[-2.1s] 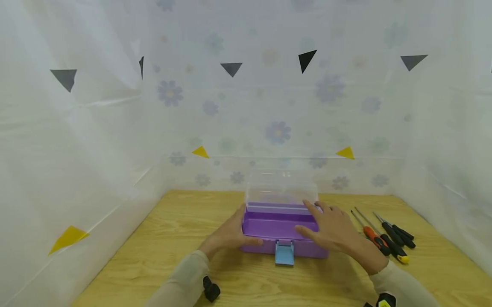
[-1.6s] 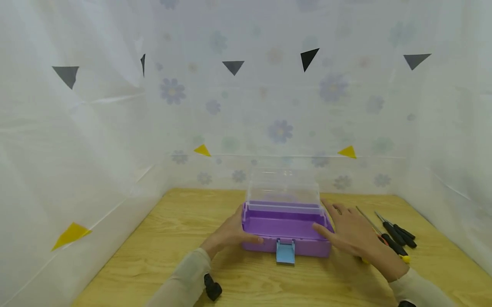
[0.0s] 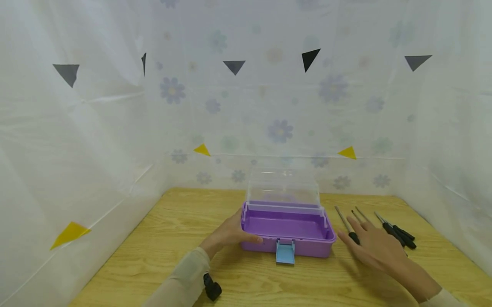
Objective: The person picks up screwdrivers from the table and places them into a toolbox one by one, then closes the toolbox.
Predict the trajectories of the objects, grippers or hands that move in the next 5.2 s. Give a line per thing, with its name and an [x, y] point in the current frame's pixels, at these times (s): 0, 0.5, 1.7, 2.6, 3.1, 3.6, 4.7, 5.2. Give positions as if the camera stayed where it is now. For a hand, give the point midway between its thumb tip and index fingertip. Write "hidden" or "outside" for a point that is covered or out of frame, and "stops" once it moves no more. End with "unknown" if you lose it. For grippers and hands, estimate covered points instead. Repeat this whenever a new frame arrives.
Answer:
long black-handled screwdriver: [351, 234] [351, 234] [352, 234] [357, 230] [362, 225] [367, 220] [368, 206] [357, 202]
right hand: [345, 224] [348, 234] [359, 254] [368, 246] [373, 233] [385, 225] [390, 212] [377, 208]

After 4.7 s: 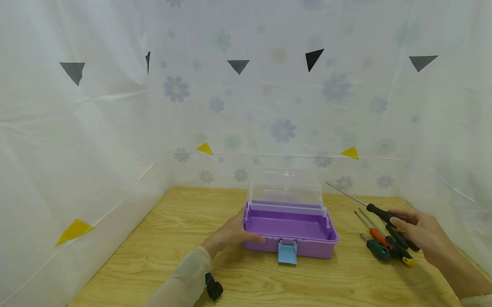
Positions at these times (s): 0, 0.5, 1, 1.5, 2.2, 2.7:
long black-handled screwdriver: [371, 207] [360, 203] [342, 202] [328, 204] [312, 211] [305, 216]
right hand: [393, 213] [380, 210] [363, 207] [349, 207] [332, 210] [324, 212]

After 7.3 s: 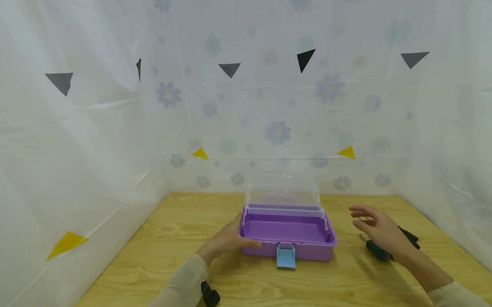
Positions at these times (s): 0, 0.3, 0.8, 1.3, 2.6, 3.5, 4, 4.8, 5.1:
stubby green screwdriver: [374, 248] [374, 248] [374, 248] [374, 248] [372, 246] [373, 243] [370, 234] [369, 230] [368, 228]
right hand: [351, 214] [356, 217] [361, 229] [368, 234] [372, 252] [373, 247] [374, 236] [376, 231] [375, 228]

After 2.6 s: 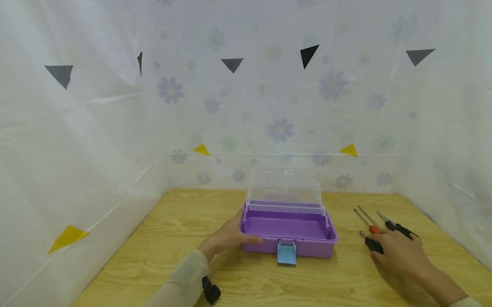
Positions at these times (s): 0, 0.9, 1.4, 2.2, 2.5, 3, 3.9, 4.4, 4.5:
stubby green screwdriver: [373, 244] [373, 241] [371, 232] [370, 228] [369, 226] [365, 225] [355, 220] [350, 219] [348, 219]
right hand: [372, 250] [374, 245] [375, 234] [377, 229] [375, 226] [372, 223] [364, 218] [358, 217] [357, 216]

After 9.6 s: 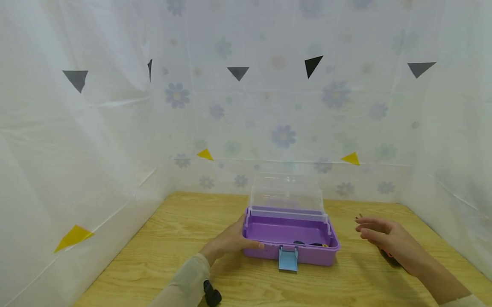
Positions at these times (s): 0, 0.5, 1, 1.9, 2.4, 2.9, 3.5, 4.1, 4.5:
orange and black screwdriver: [387, 253] [387, 253] [387, 253] [387, 253] [387, 253] [387, 253] [387, 253] [377, 238] [377, 238]
right hand: [362, 225] [369, 227] [372, 227] [383, 235] [386, 238] [386, 241] [385, 248] stops

